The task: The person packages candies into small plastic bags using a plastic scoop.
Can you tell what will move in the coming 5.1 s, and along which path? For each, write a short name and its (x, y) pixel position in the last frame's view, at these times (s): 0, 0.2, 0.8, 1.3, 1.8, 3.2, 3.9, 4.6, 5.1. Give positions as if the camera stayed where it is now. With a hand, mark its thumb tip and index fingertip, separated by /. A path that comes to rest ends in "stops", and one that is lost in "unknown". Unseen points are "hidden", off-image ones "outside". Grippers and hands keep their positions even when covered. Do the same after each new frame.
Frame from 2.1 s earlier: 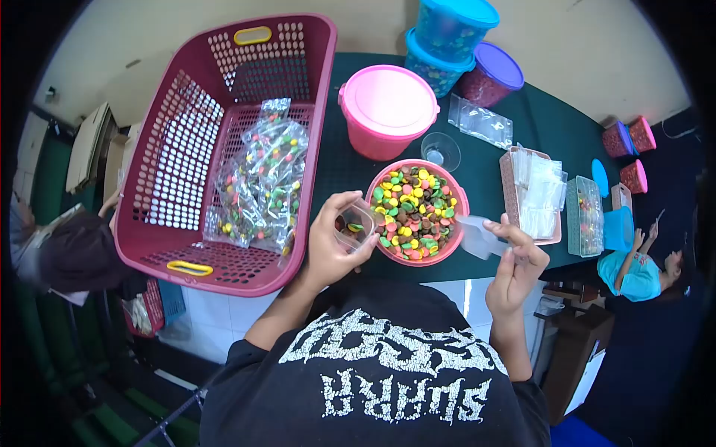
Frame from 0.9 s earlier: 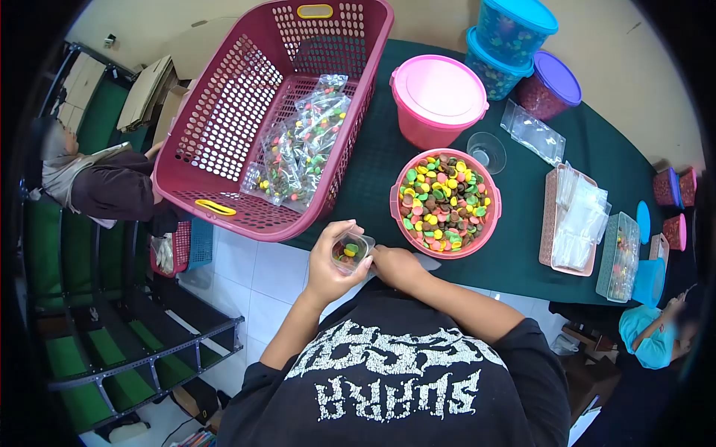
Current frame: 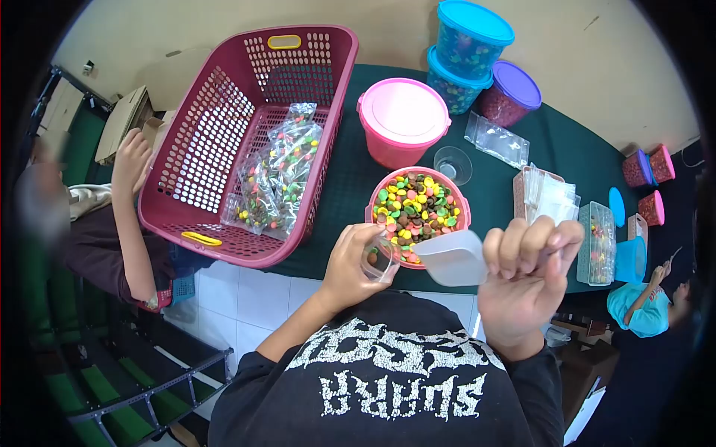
small clear zip bag: (378, 259) (380, 259) (369, 230) (361, 219) (370, 217) hidden (370, 217) (376, 219) (381, 221)
translucent plastic scoop: (461, 258) (413, 251) (446, 230) (447, 191) (428, 215) (448, 228) (440, 230) (444, 230) (439, 227)
left hand: (392, 268)/(383, 229) (396, 269)/(392, 226) (380, 244)/(376, 207) (374, 232)/(366, 195) (379, 230)/(373, 197) unknown
right hand: (534, 258)/(534, 238) (476, 251)/(473, 232) (490, 249)/(493, 239) (465, 217)/(465, 214) (445, 252)/(443, 245) (469, 249)/(470, 247) (462, 251)/(461, 250) (480, 243)/(472, 244) (489, 235)/(479, 236)

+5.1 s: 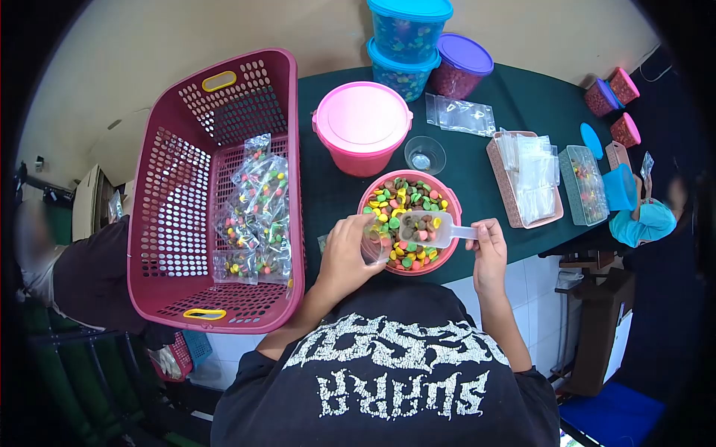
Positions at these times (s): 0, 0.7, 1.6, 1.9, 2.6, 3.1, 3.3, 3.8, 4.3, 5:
small clear zip bag: (375, 242) (382, 248) (381, 245) (368, 237) (372, 244) (381, 242) (384, 257) (374, 278) (380, 280) (388, 289)
translucent plastic scoop: (433, 229) (417, 243) (434, 295) (442, 254) (430, 249) (445, 246) (449, 277) (534, 239) (460, 159) (472, 168)
left hand: (381, 254)/(370, 216) (391, 262)/(384, 219) (399, 271)/(398, 228) (383, 248)/(365, 212) (386, 257)/(371, 222) (392, 257)/(383, 219) (401, 268)/(391, 227) (393, 296)/(381, 245) (390, 270)/(358, 239) (400, 279)/(362, 259)
right hand: (485, 223)/(475, 227) (472, 224)/(465, 230) (508, 216)/(509, 212) (476, 232)/(477, 237) (451, 252)/(451, 249) (470, 227)/(472, 226) (457, 237)/(462, 230) (554, 181)/(559, 172) (460, 160)/(460, 157) (458, 156)/(462, 148)

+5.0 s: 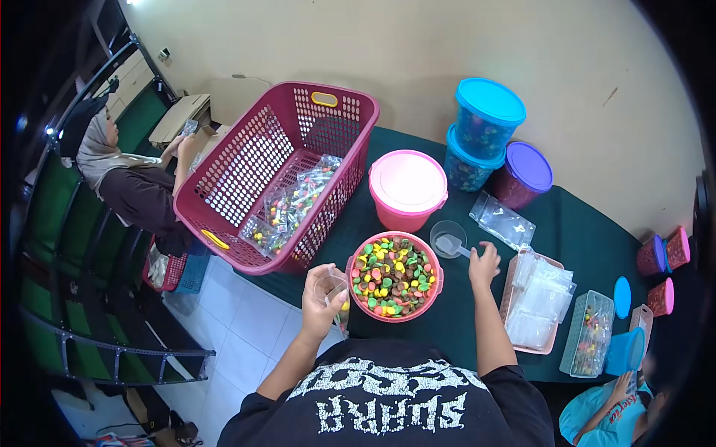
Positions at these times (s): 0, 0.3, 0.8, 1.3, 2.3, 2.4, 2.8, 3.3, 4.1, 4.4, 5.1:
small clear zip bag: (335, 297) (332, 297) (322, 297) (330, 288) (402, 331) (409, 327) (424, 334) stops
round pink bucket lid: (408, 180) (408, 180) (407, 202) (392, 277) (395, 271) stops
left hand: (346, 294)/(332, 267) (342, 297)/(328, 268) (334, 296)/(319, 269) (342, 286)/(328, 256) (406, 344)/(417, 299) (412, 347)/(420, 292) (424, 340)/(418, 307) (423, 329)/(419, 318) (420, 330)/(417, 329) (419, 332)/(409, 329) (406, 329)/(394, 330)
right hand: (473, 251)/(481, 246) (426, 217)/(428, 204) (424, 237)/(420, 232) (422, 318)/(416, 315) (413, 331)/(411, 304) (421, 333)/(419, 307) (439, 329)/(441, 318) (431, 334)/(432, 327) (427, 334)/(429, 330) (434, 333)/(438, 329) (445, 331)/(451, 330)

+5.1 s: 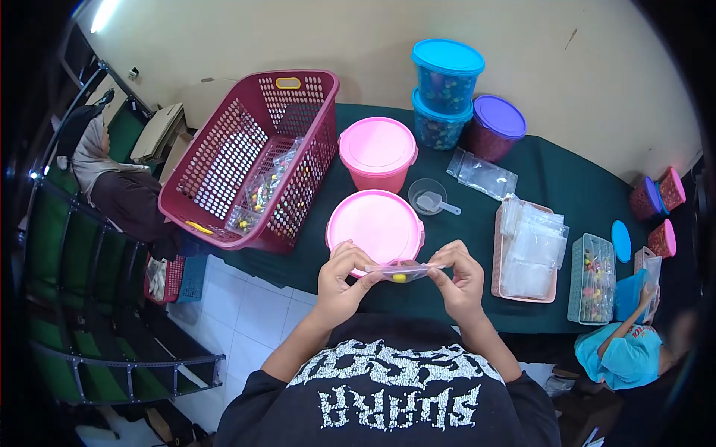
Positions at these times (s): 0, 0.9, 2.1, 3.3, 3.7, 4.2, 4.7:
small clear zip bag: (399, 273) (402, 279) (374, 277) (216, 193) (219, 192) (213, 198) hidden
left hand: (382, 273)/(371, 277) (398, 282)/(400, 273) (346, 234)/(350, 231) (218, 200)/(224, 188) (211, 188)/(207, 165) (204, 208)/(205, 195) (306, 247)/(316, 238)
right hand: (425, 272)/(431, 270) (405, 278)/(413, 272) (374, 296)/(379, 267) (228, 187)/(236, 186) (232, 179)/(258, 165) (258, 199)/(264, 186) (392, 237)/(393, 233)

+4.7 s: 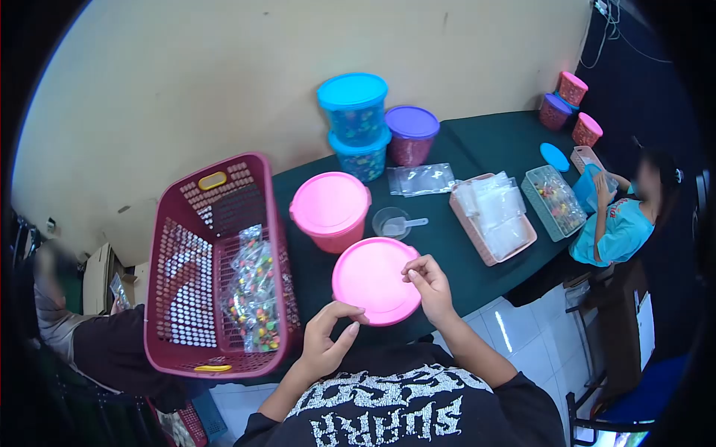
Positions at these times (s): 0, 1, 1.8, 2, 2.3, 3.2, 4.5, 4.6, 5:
round pink bucket lid: (378, 280) (378, 280) (378, 280) (378, 280) (378, 280) (378, 280) (329, 201) stops
small clear zip bag: hidden (502, 238) (521, 226) (506, 227) (490, 241) (405, 294) (328, 315) stops
left hand: (355, 326)/(360, 311) (496, 259)/(491, 243) (518, 237)/(506, 226) (503, 227)/(499, 222) (476, 251)/(481, 239) (418, 302)/(401, 263) (337, 319)/(322, 294) (336, 324)/(320, 297) (338, 325)/(321, 300)
right hand: (409, 272)/(407, 268) (510, 241)/(523, 226) (537, 225)/(535, 214) (514, 236)/(511, 225) (505, 246)/(507, 220) (409, 291)/(422, 292) (344, 232)/(345, 226) (338, 227)/(339, 222) (350, 225)/(349, 211)

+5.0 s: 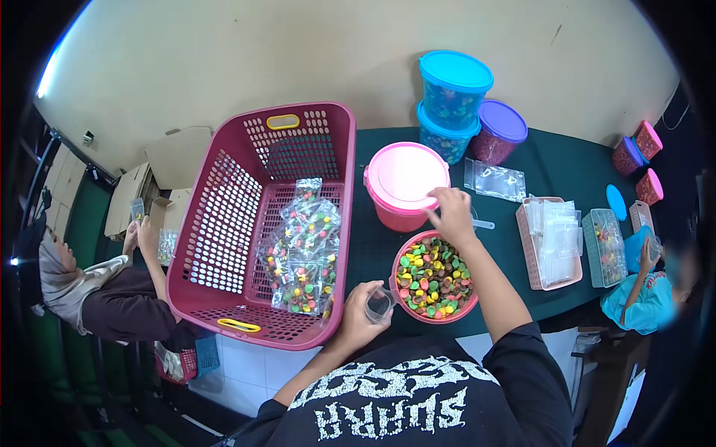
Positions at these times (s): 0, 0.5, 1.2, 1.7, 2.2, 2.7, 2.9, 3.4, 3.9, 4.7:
translucent plastic scoop: (479, 222) (463, 222) (483, 277) (466, 284) (469, 284) (484, 287) (491, 290) (513, 285) (459, 265) (449, 293)
small clear zip bag: (379, 304) (384, 290) (407, 311) (404, 311) (398, 312) (453, 306) (456, 307) (446, 313) (390, 299) (396, 295)
left hand: (390, 313)/(381, 284) (401, 298)/(379, 275) (421, 298)/(405, 283) (422, 304)/(404, 288) (418, 311)/(393, 296) (465, 315)/(454, 285) (469, 315)/(457, 286) (475, 318)/(455, 285) (410, 306)/(388, 282) (409, 309)/(399, 279)
right hand: (428, 211)/(431, 196) (479, 231)/(486, 228) (515, 279)/(516, 272) (492, 287)/(492, 279) (493, 281)/(500, 281) (510, 271)/(522, 269) (517, 273)/(530, 268) (542, 283)/(560, 267) (475, 263)/(485, 259) (465, 300)/(471, 302)

